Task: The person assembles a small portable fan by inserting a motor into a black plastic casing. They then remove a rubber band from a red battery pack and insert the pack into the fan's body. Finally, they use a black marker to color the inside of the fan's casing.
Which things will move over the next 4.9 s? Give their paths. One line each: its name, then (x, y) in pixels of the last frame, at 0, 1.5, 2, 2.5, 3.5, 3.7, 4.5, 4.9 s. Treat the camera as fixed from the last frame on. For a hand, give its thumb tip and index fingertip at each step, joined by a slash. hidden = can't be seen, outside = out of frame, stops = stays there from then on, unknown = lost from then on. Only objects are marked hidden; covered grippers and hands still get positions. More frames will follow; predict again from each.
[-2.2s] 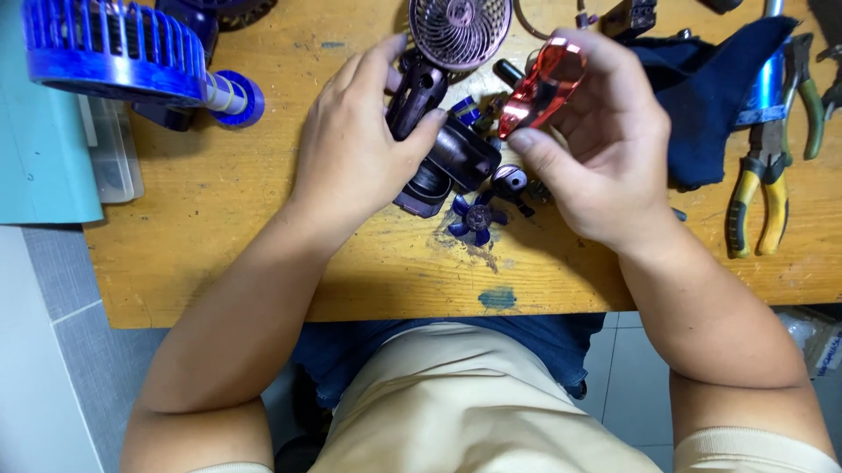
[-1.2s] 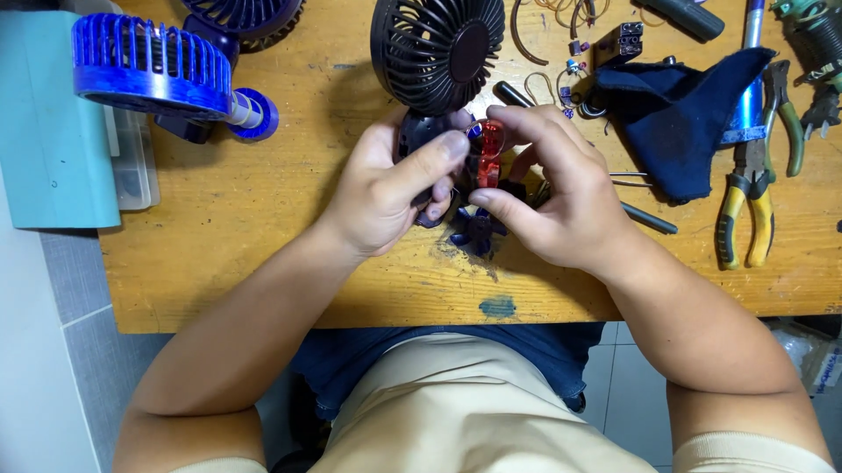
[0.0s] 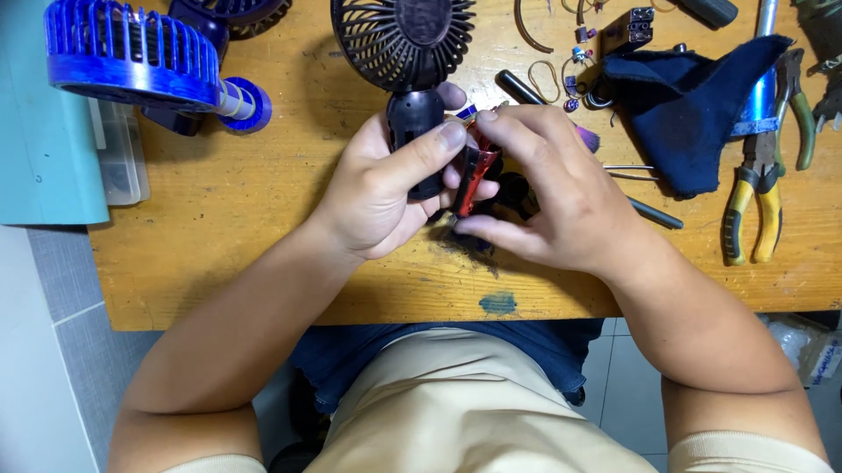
dark purple handheld fan body: (410, 76) (449, 106) (434, 112) (420, 133) (471, 99) (475, 96) (476, 88) (478, 83)
shiny red plastic frame: (475, 173) (509, 159) (510, 161) (505, 168) (560, 124) (547, 122) (494, 153) (484, 149)
thin dark oval trim ring: (468, 173) (523, 161) (521, 163) (516, 169) hidden hidden hidden (449, 105)
left hand: (458, 137)/(464, 103) (495, 223)/(462, 214) (499, 219)/(468, 207) (499, 227)/(490, 206) (484, 174)/(460, 91) (486, 175)/(467, 108) (468, 161)/(495, 106) (479, 167)/(504, 113)
right hand: (464, 221)/(486, 118) (499, 237)/(525, 89) (502, 242)/(516, 102) (503, 247)/(512, 101) (522, 197)/(583, 46) (506, 188)/(584, 37) (476, 216)/(520, 88) (474, 213)/(520, 95)

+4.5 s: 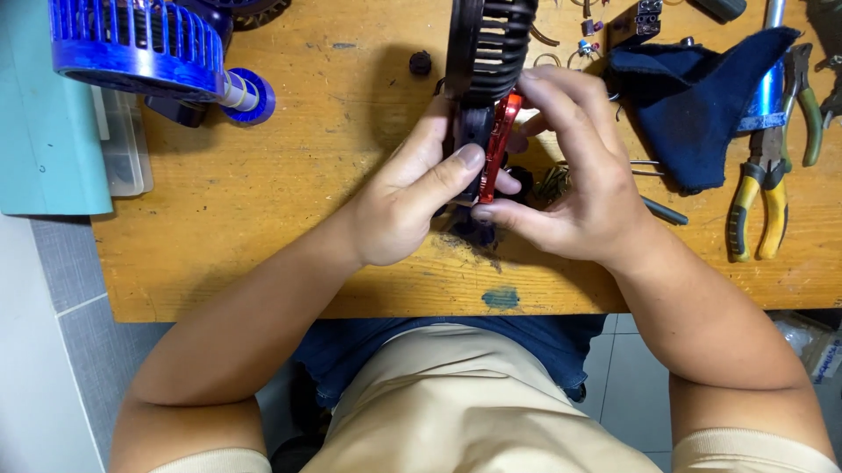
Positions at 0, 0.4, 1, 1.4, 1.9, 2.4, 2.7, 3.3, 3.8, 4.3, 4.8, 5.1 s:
dark purple handheld fan body: (482, 81) (484, 75) (501, 77) (503, 84) (509, 94) (538, 114) (545, 123) (402, 42) (408, 50) (468, 69) (482, 72) (480, 73)
shiny red plastic frame: (499, 147) (489, 143) (498, 147) (493, 150) (478, 174) (486, 189) (486, 203) (416, 98) (416, 108) (437, 118) (447, 111) (464, 117)
thin dark oval trim ring: hidden (456, 96) (456, 96) (456, 96) (456, 96) (456, 96) (456, 96) (456, 96) (534, 77) (486, 134) stops
left hand: (473, 154)/(500, 100) (484, 160)/(509, 107) (492, 177)/(511, 125) (499, 187)/(517, 148) (475, 159)/(507, 172) (470, 147)/(497, 219) (482, 162)/(494, 235) (400, 78)/(441, 61) (442, 100)/(444, 85) (461, 131)/(483, 74) (462, 128)/(488, 74) (459, 123)/(502, 87)
right hand: (480, 211)/(526, 81) (478, 207)/(526, 88) (479, 211)/(523, 109) (478, 208)/(517, 122) (536, 149)/(531, 134) (513, 167)/(486, 146) (511, 176)/(504, 127) (494, 147)/(482, 120) (514, 138)/(522, 128) (480, 185)/(483, 168) (473, 188)/(487, 174) (497, 196)/(543, 121)

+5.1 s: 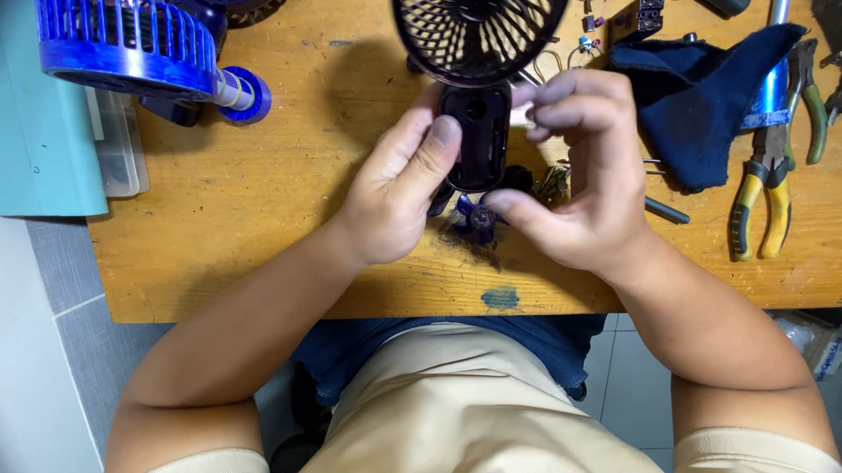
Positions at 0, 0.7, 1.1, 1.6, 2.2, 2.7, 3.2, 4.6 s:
dark purple handheld fan body: (476, 72) (460, 69) (440, 73) (438, 88) (439, 80) (409, 85) (437, 111) (393, 52)
shiny red plastic frame: (461, 117) (494, 128) (514, 135) (517, 126) (483, 146) (421, 158) (474, 176) (382, 91)
thin dark oval trim ring: (475, 139) (498, 138) (499, 142) (514, 149) hidden hidden hidden hidden
left hand: (455, 124)/(500, 86) (458, 127)/(506, 89) (446, 132)/(457, 145) (455, 150)/(479, 117) (480, 174)/(496, 111) (472, 132)/(459, 147) (472, 167)/(513, 124) (401, 74)/(366, 69)
right hand: (495, 197)/(541, 121) (501, 175)/(503, 180) (499, 180)/(503, 154) (482, 201)/(530, 182) (471, 191)/(523, 183) (495, 167)/(505, 142) (514, 179)/(492, 143) (497, 157)/(497, 133)

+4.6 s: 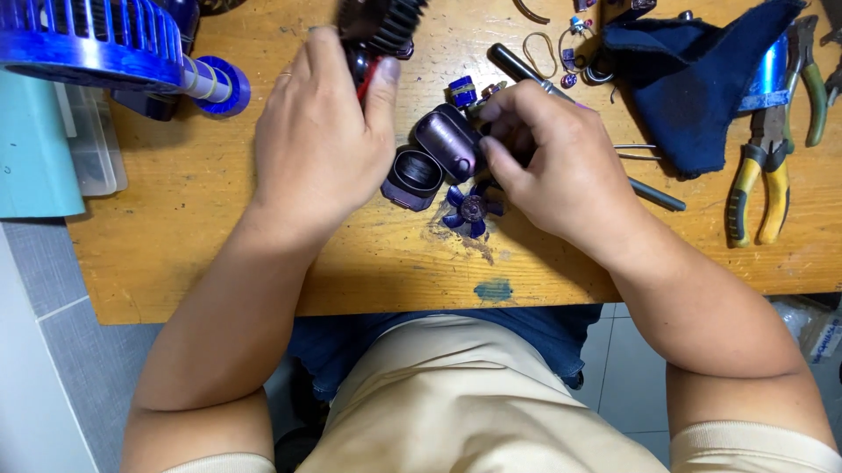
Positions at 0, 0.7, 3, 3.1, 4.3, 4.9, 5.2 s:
shiny red plastic frame: (367, 79) hidden (398, 82) (398, 82) hidden hidden hidden
black oval casing cover: (484, 131) (485, 89) (421, 145) (415, 139) (410, 104) (431, 111) (437, 113)
black and grey marker: hidden hidden (689, 39) (667, 48) (548, 80) (605, 2) (620, 18)
dark blue cloth: (692, 84) (692, 84) (768, 39) (765, 37) (734, 5) stops
left hand: (386, 61)/(349, 56) (396, 81)/(328, 54) (401, 109)/(464, 134) (399, 103)/(465, 121) (378, 73)/(456, 67) (403, 82)/(479, 62) (411, 88)/(478, 65)
right hand: (488, 146)/(487, 121) (529, 97)/(521, 101) (706, 33)/(751, 43) (648, 75)/(702, 30) (540, 108)/(546, 41) (583, 56)/(558, 39) (598, 54)/(595, 25)

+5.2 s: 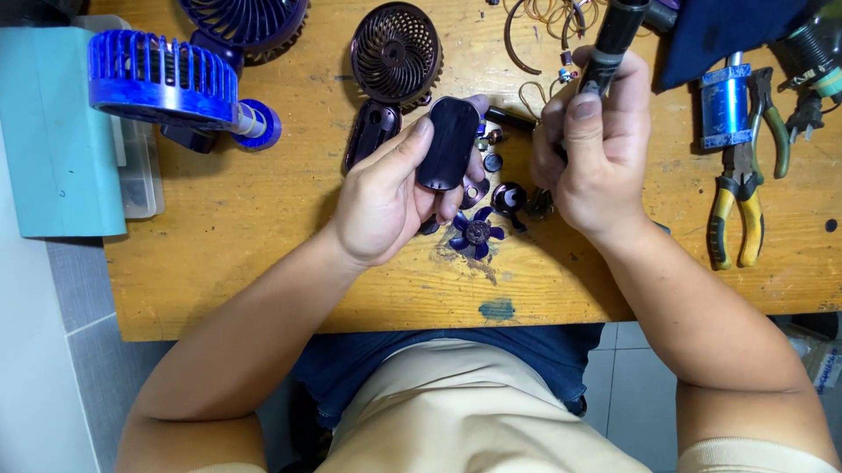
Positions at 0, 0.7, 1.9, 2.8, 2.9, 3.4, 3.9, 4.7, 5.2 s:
black oval casing cover: (447, 143) (475, 146) (490, 155) stops
black and grey marker: (599, 68) (646, 160) (624, 212) (636, 213) (621, 218) (634, 215) (643, 205) (635, 214) (640, 209)
left hand: (426, 123)/(482, 104) (461, 162)/(487, 141) (469, 175)/(483, 158) (470, 172)/(488, 163) (468, 171)/(487, 160) (468, 168)/(488, 163) (466, 166)/(486, 163) (466, 163)/(485, 169) (464, 164)/(482, 170)
right hand: (582, 96)/(579, 73) (621, 169)/(626, 131) (566, 220)/(576, 175) (576, 217)/(588, 177) (557, 224)/(572, 181) (571, 215)/(586, 181) (578, 210)/(596, 166) (571, 217)/(588, 177) (577, 212)/(600, 165)

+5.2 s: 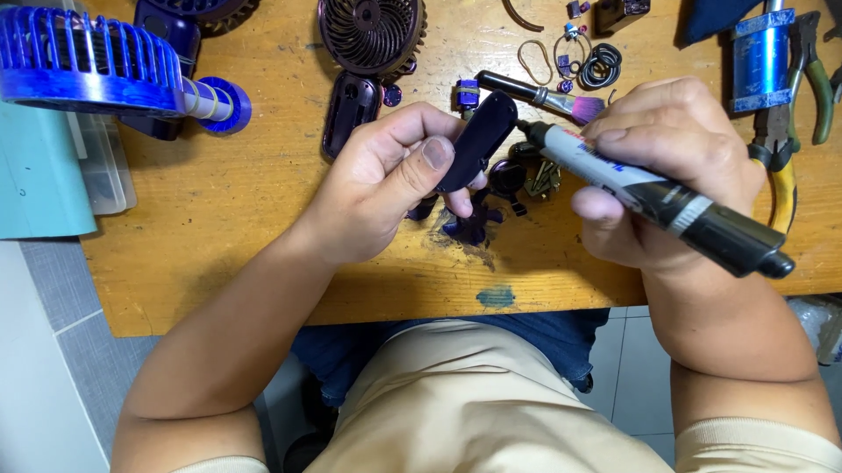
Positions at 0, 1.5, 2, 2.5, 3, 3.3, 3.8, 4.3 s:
black and grey marker: (654, 197) (625, 216) (646, 198) (644, 213) (655, 193) (657, 197) (633, 206) (644, 206)
right hand: (579, 202)/(608, 145) (552, 223)/(568, 164) (571, 205)/(594, 148) (570, 215)/(580, 171) (581, 199)/(606, 136) (581, 202)/(606, 140) (563, 214)/(584, 155) (570, 216)/(593, 152)

